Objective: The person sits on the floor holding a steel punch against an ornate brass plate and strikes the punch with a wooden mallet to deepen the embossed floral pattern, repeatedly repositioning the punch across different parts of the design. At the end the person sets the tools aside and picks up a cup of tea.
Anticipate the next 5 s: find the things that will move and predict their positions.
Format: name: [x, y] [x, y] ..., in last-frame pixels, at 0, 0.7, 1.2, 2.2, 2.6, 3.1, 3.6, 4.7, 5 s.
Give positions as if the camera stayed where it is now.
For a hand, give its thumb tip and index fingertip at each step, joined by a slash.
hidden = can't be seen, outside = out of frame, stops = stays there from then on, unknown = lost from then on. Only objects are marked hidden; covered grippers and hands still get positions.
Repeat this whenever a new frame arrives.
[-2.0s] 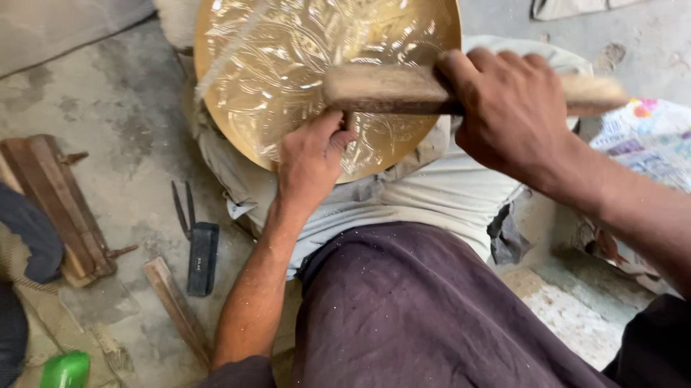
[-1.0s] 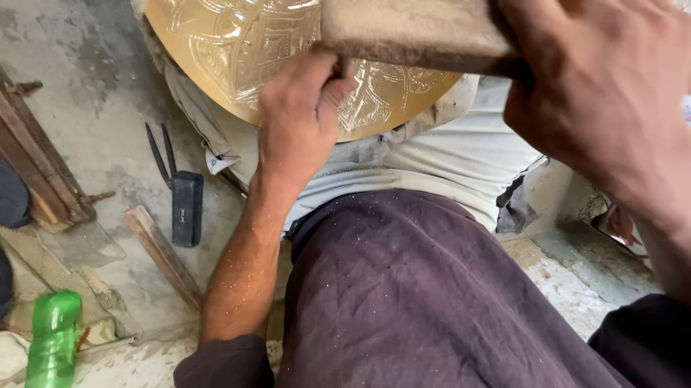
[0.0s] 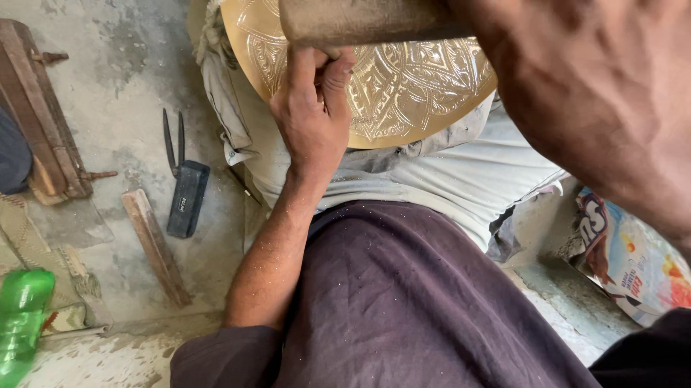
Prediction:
wooden mallet stick: [399, 17] [453, 12] [432, 5] outside outside outside outside [437, 9] outside
steel punch: [329, 54] [309, 54] [299, 56] [304, 47] [304, 52] [303, 52] [306, 54] [318, 71] [313, 64]
left hand: [350, 53]/[333, 38] [328, 60]/[315, 53] [321, 57]/[310, 55] [322, 56]/[312, 49] [320, 57]/[314, 54] [322, 61]/[312, 61] [323, 63]/[316, 59] [334, 75]/[321, 67] [331, 75]/[322, 69]
right hand: [514, 51]/[497, 22] [502, 26]/outside unknown

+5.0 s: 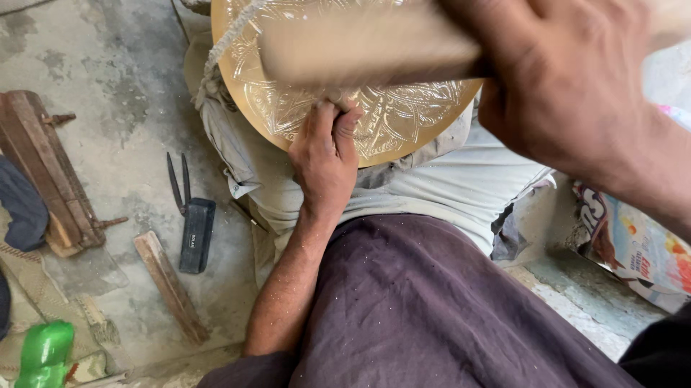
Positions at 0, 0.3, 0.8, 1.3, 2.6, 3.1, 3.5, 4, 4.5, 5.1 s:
wooden mallet stick: [453, 41] [481, 33] [433, 53] [441, 42] [488, 32] [484, 46] [596, 38] [592, 94] [606, 109] outside
steel punch: [341, 102] [347, 101] [355, 108] [356, 102] [367, 93] [379, 91] [365, 42] [335, 72] [389, 52] [395, 66]
left hand: [359, 110]/[348, 105] [364, 106]/[352, 102] [365, 111]/[355, 105] [370, 110]/[358, 105] [380, 104]/[367, 97] [385, 98]/[373, 91] [386, 46]/[347, 44] [355, 67]/[342, 61] [408, 63]/[387, 42] [416, 70]/[401, 69]
right hand: [506, 45]/[463, 11] [506, 44]/[457, 8] [506, 49]/[497, 53] [511, 47]/[508, 48] [520, 40]/[520, 44] [536, 49]/[527, 25] [561, 86]/[583, 54] [557, 125]/[573, 108] [569, 129]/[594, 111] outside

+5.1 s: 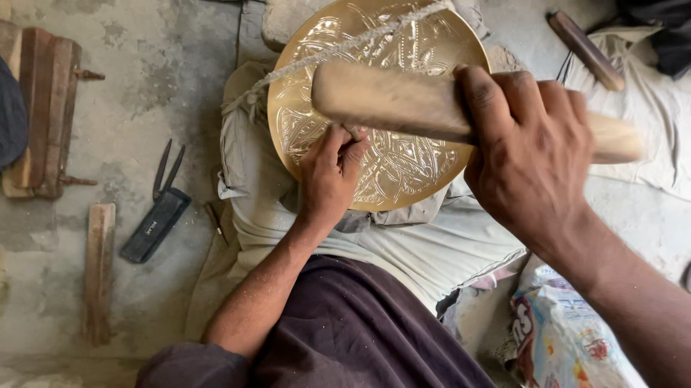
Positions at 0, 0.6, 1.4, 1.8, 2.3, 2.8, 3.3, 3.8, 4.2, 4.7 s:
wooden mallet stick: [475, 112] [438, 105] [459, 101] [398, 84] [439, 96] [474, 106] [483, 99] [511, 109] [469, 152] [496, 151]
steel punch: [354, 131] [348, 134] [345, 133] [345, 129] [345, 128] [352, 137] [353, 98] [391, 119] [396, 131] [396, 136]
left hand: [368, 140]/[358, 136] [359, 138]/[351, 133] [356, 137]/[347, 134] [358, 138]/[349, 136] [359, 137]/[349, 134] [363, 140]/[355, 132] [361, 112]/[355, 96] [380, 127]/[398, 114] [368, 126]/[405, 130] [360, 124]/[406, 132]
right hand: [493, 99]/[472, 74] [455, 90]/[438, 76] [453, 96]/[425, 69] [447, 100]/[432, 61] [440, 96]/[423, 55] [446, 100]/[426, 79] [481, 147]/[510, 121] [454, 177]/[485, 153] [442, 199]/[477, 181] [443, 196]/[478, 179]

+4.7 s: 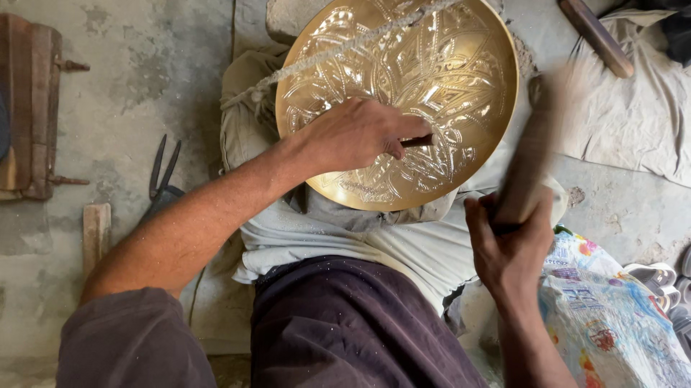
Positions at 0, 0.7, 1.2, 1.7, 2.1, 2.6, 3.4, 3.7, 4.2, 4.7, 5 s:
wooden mallet stick: [531, 162] [507, 167] [503, 167] [483, 173] [480, 124] hidden [490, 214] [426, 294] [426, 294] [426, 294] [410, 284]
steel punch: [416, 140] [416, 148] [411, 148] [411, 158] [351, 120] [351, 137] [179, 128] [220, 103] [227, 95] [216, 144] [315, 149]
embossed brass plate: [397, 99] [397, 99] [397, 99] [397, 99] [397, 99] [397, 99] [397, 99] [397, 99] [393, 120] [401, 113] [401, 113]
left hand: [376, 128]/[427, 136] [385, 134]/[427, 144] [382, 131]/[426, 141] [388, 140]/[424, 145] [363, 129]/[352, 124] [363, 135]/[355, 123] [204, 122]/[180, 120] [242, 108]/[221, 90] [251, 107]/[234, 87] [233, 146]/[220, 128] [331, 163]/[317, 137]
right hand: [467, 205]/[505, 187] [463, 209]/[495, 197] [458, 213]/[490, 203] [453, 219]/[481, 205] [481, 188]/[510, 174] [493, 108]/[498, 89] [464, 240]/[493, 231] [474, 224]/[487, 209] [470, 153]/[483, 152] [451, 194]/[439, 187] [425, 195]/[398, 187]

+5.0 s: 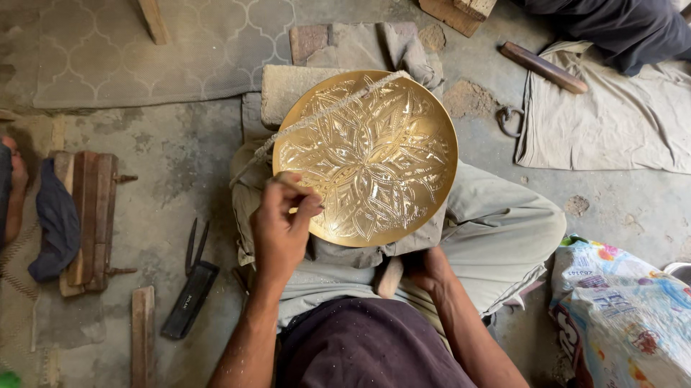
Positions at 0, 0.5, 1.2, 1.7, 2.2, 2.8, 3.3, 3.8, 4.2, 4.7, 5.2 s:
wooden mallet stick: [391, 276] [487, 252] [409, 141] [401, 149] [376, 140] [387, 161] [352, 143] [350, 140] [370, 134] [371, 133] [337, 131]
steel punch: [302, 189] [357, 177] [345, 181] [346, 187] [346, 183] [346, 189] [342, 183] [344, 182] [343, 186] [343, 185] [344, 179]
left hand: [317, 197]/[303, 180] [366, 191]/[358, 171] [355, 186]/[344, 180] [357, 189]/[346, 178] [356, 189]/[344, 178] [358, 191]/[345, 178] [354, 189]/[341, 177] [355, 189]/[343, 180] [353, 186]/[342, 177] stops
right hand: [410, 215]/[387, 213] [476, 249]/[489, 227] [450, 143]/[433, 121] [454, 149]/[435, 129] [449, 141]/[435, 126] [447, 143]/[429, 132] [434, 134]/[420, 113] [442, 145]/[422, 116] [430, 133]/[418, 108] [428, 129]/[415, 111] [436, 140]/[417, 116]

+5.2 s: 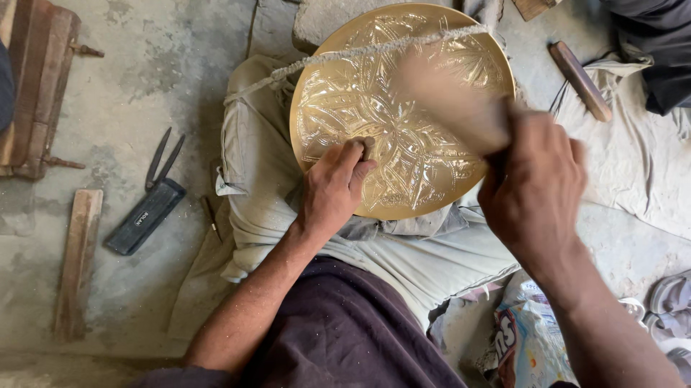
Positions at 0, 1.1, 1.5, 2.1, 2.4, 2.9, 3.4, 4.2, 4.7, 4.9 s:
wooden mallet stick: [480, 119] [507, 170] [511, 162] [487, 155] [479, 148] [434, 131] [466, 138] [495, 149] [471, 119] [456, 108]
steel punch: [367, 150] [397, 158] [389, 154] [357, 152] [340, 177] [337, 179] [343, 172] [368, 150] [364, 150] [354, 149]
left hand: [376, 159]/[368, 144] [388, 161]/[407, 153] [383, 161]/[395, 146] [365, 162]/[357, 147] [355, 165]/[343, 156] [349, 166]/[338, 167] [357, 167]/[345, 169] [375, 164]/[369, 141] [367, 162]/[364, 140] [364, 161]/[353, 142]
right hand: [504, 146]/[499, 109] [495, 206]/[522, 179] [498, 197]/[516, 162] [492, 150]/[488, 112] [460, 145]/[433, 111] [426, 127]/[405, 86] [459, 140]/[442, 115] [533, 183]/[527, 144] [496, 151]/[481, 118] [484, 136]/[479, 109]

